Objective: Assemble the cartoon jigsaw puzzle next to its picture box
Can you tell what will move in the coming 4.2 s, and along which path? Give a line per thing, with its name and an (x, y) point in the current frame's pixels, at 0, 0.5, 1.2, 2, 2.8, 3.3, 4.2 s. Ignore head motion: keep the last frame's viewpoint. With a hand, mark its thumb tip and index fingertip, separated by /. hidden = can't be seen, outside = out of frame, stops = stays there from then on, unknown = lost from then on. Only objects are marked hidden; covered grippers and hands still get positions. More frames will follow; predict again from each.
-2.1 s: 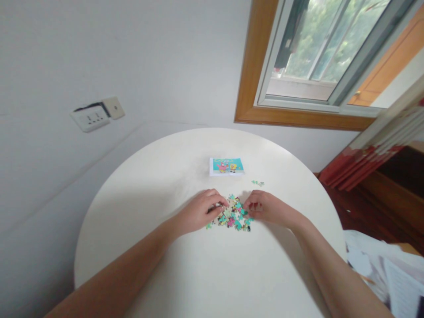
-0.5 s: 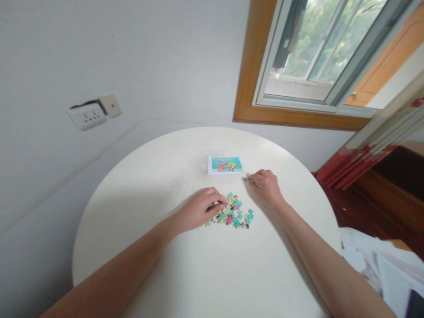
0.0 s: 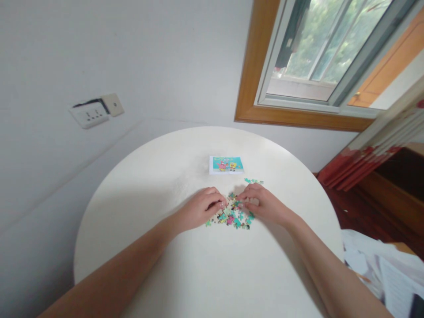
pale green puzzle piece: hidden (227, 211) (229, 213) (255, 184) stops
right hand: (243, 204)/(235, 202) (231, 216)/(228, 211) (231, 213)/(233, 212) (259, 184)/(256, 183) (253, 223)/(249, 220) (252, 210)/(246, 213) (246, 234)/(245, 232)

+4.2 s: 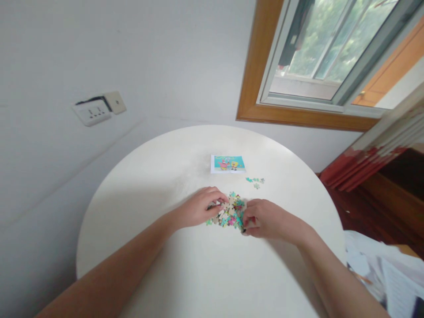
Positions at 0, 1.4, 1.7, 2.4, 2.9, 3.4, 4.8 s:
puzzle piece with black patch: (244, 231) (246, 231) (247, 231) (262, 187) stops
teal and green puzzle piece: hidden hidden hidden hidden hidden (234, 202) (246, 182)
left hand: (224, 207)/(229, 204) (224, 207)/(229, 204) (224, 207)/(229, 204) (224, 207)/(229, 204) (223, 206)/(228, 203) (218, 207)/(221, 205) (219, 207)/(225, 194)
right hand: (247, 234)/(246, 231) (253, 233)/(249, 228) (255, 232)/(252, 236) (268, 187)/(263, 190) (270, 186)/(265, 187) (242, 201)/(234, 203) (251, 183)/(250, 185)

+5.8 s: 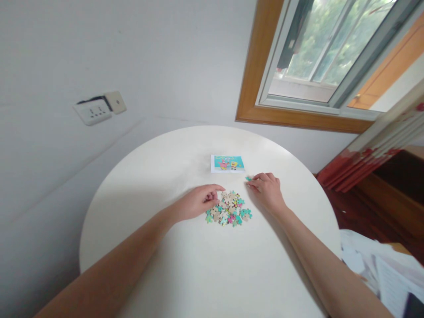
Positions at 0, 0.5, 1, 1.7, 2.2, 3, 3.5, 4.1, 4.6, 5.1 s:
light teal puzzle piece: hidden hidden (226, 205) (245, 182) (255, 178) stops
left hand: (221, 201)/(225, 194) (219, 205)/(222, 203) (218, 203)/(220, 205) (222, 198)/(223, 198) (221, 199)/(223, 198) (223, 199)/(224, 199) (223, 199)/(223, 199) (219, 196)/(222, 196) (216, 198)/(222, 196) (216, 200)/(227, 198)
right hand: (251, 185)/(247, 185) (242, 194)/(238, 194) (228, 210)/(224, 206) (248, 182)/(244, 182) (260, 178)/(255, 178) (255, 177)/(255, 179) (259, 175)/(258, 177) (258, 175)/(255, 175) (239, 198)/(230, 197) (240, 198)/(233, 193)

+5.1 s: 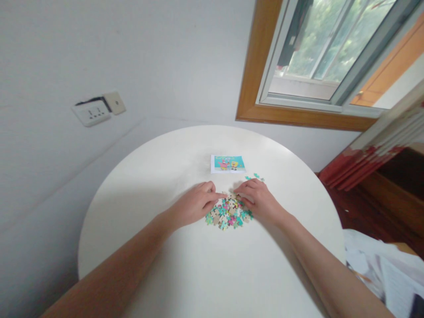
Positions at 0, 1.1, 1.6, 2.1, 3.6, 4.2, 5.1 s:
cream and dark puzzle piece: (225, 196) (221, 187) (219, 193) (218, 196) hidden hidden hidden
teal and cream puzzle piece: hidden hidden hidden hidden hidden (234, 199) (242, 179)
left hand: (216, 201)/(227, 199) (215, 188)/(218, 188) (218, 197)/(221, 194) (218, 199)/(225, 195) (227, 208)/(228, 190) (228, 210)/(229, 192) (234, 221)/(231, 189)
right hand: (241, 199)/(234, 194) (240, 191)/(233, 190) (238, 192)/(238, 191) (244, 192)/(241, 192) (232, 198)/(231, 192) (235, 202)/(233, 199) (245, 180)/(246, 181)

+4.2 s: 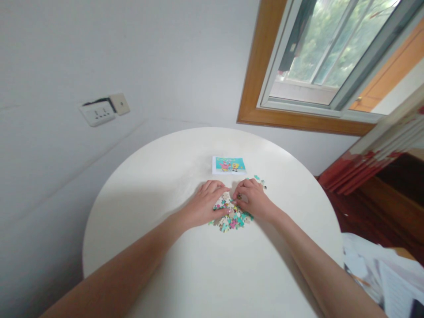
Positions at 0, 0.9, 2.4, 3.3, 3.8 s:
teal and cream puzzle piece: (235, 200) (242, 180) hidden hidden hidden
teal and cream puzzle piece: hidden hidden hidden (235, 203) (244, 190)
left hand: (229, 211)/(230, 193) (234, 221)/(232, 190) (217, 200)/(220, 197) stops
right hand: (235, 203)/(234, 200) (246, 182)/(247, 182) (241, 195)/(234, 194) (237, 203)/(235, 203) (244, 190)/(242, 196)

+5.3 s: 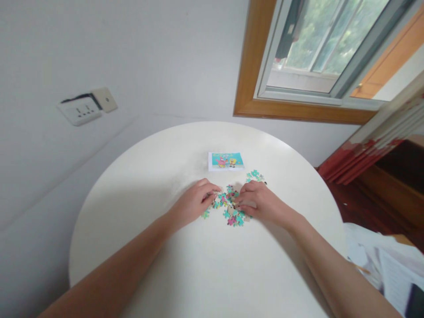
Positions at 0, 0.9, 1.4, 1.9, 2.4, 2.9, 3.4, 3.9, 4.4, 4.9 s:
cream patterned puzzle piece: (236, 204) (247, 180) (258, 177) hidden hidden hidden hidden hidden hidden hidden
multicolored puzzle piece: hidden hidden hidden (232, 208) (230, 209) (260, 175) (259, 177) hidden hidden hidden
pink puzzle piece: (231, 221) (231, 221) (231, 221) (231, 221) (231, 221) (231, 221) (231, 221) (237, 217) (261, 175) hidden
right hand: (240, 207)/(235, 206) (249, 181)/(248, 183) (260, 175)/(258, 175) (240, 212)/(233, 210) (233, 214)/(231, 213) (262, 174)/(261, 174) (261, 179)/(256, 180) (244, 222)/(238, 220) (260, 173)/(261, 179) (255, 185)/(251, 187)

